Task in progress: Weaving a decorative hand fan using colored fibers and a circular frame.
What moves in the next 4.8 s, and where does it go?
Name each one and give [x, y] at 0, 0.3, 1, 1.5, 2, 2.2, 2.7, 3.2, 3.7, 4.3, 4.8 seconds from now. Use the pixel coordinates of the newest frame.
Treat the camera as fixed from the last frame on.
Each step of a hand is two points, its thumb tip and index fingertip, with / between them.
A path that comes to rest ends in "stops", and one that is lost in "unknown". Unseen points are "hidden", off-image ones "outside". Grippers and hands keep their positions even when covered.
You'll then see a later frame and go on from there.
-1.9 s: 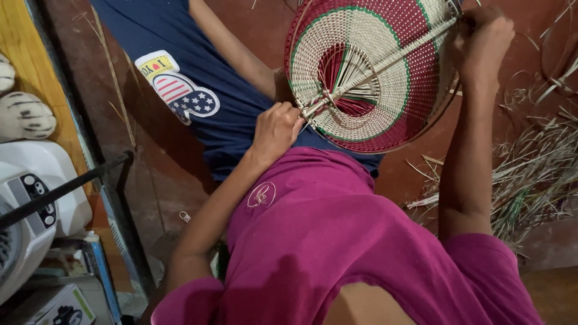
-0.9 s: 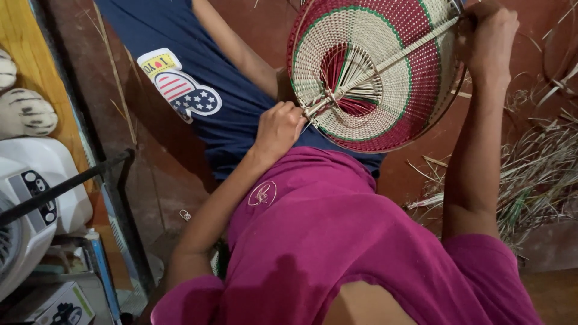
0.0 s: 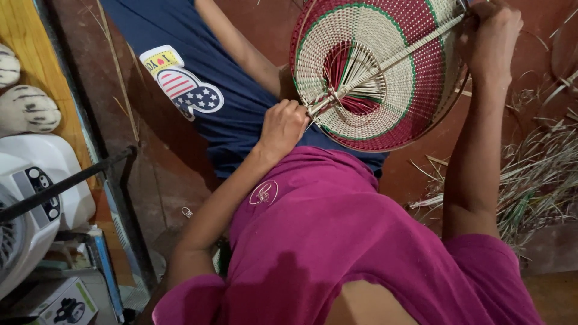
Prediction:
circular bamboo frame with central stick: [388, 61] [388, 62] [388, 62] [388, 63] [388, 62] [388, 62] [389, 61] [386, 64] [385, 66] [386, 65] outside
left hand: [304, 118]/[302, 116] [304, 118]/[302, 115] [304, 117]/[301, 115] [304, 118]/[302, 115] [304, 118]/[301, 115] [304, 116]/[301, 114] [305, 117]/[300, 119] [306, 120]/[301, 117] [303, 121]/[300, 117] [304, 120]/[300, 116] [285, 61]/[285, 48]
right hand: [477, 19]/[466, 7] [475, 20]/[465, 8] [477, 18]/[466, 10] [475, 19]/[465, 8] [476, 22]/[466, 8] [476, 23]/[467, 10] [472, 26]/[468, 5] [471, 23]/[463, 6] [472, 25]/[464, 10] [476, 25]/[468, 14] outside

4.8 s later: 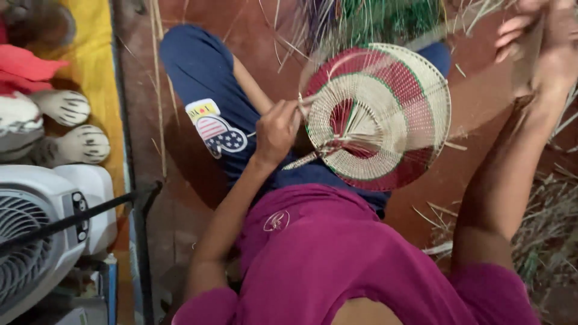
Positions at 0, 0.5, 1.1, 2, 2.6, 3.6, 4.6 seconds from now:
red, green and cream woven fan: [377, 117] [377, 117] [377, 117] [377, 117] outside [202, 2] [205, 8]
circular bamboo frame with central stick: [406, 50] outside outside outside outside outside outside
left hand: [297, 113]/[297, 103] [282, 53]/[297, 65] [314, 49]/[322, 65] [272, 23]/[284, 39] [201, 14]/[226, 27] [191, 20]/[211, 33] [183, 26]/[206, 37]
right hand: [550, 7]/[522, 6] [440, 15]/[434, 10] outside outside outside outside outside

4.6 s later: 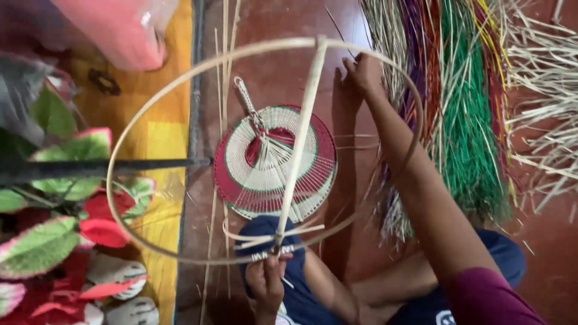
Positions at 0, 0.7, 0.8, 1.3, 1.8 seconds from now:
circular bamboo frame with central stick: [298, 144] [318, 140] [328, 135] [346, 145] [346, 145]
thin pale fiber strand: [343, 38] [347, 102] [352, 142] [411, 285] [415, 299]
left hand: [271, 258]/[290, 259] [288, 250]/[302, 253] [301, 242]/[310, 250] outside outside
right hand: [348, 60]/[358, 62] [352, 192]/[350, 195] [368, 252]/[366, 252] outside outside

